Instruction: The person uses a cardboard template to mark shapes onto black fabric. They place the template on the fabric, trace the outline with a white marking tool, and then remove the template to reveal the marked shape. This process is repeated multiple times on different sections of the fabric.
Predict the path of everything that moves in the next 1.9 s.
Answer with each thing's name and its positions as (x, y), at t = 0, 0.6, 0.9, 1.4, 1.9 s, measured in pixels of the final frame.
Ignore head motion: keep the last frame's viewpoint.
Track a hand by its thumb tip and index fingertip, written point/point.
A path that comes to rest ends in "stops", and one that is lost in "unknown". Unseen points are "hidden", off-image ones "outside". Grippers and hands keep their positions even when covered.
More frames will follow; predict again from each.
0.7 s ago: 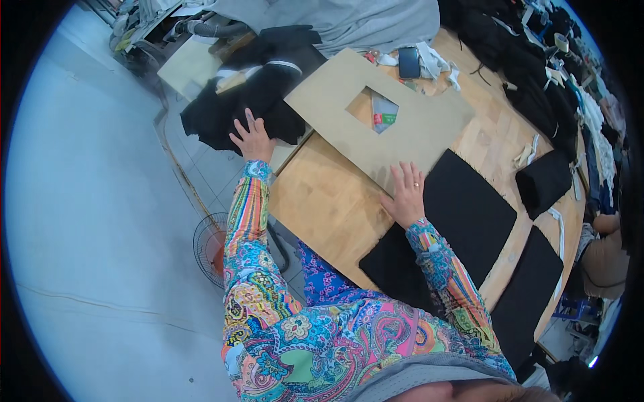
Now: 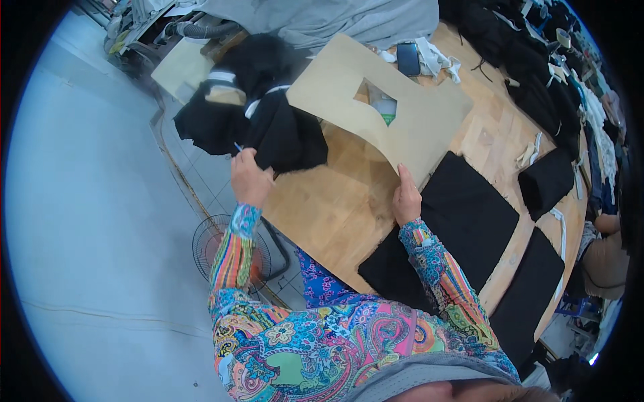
black fabric bundle with white tie: (282, 129) (292, 152) (295, 151) (297, 162) (301, 174)
thin marking pen: (241, 151) (258, 185) (263, 171) hidden hidden
left hand: (271, 167)/(258, 152) (301, 199)/(280, 191) (305, 171)/(279, 169) (289, 172)/(274, 158) (297, 180)/(274, 174)

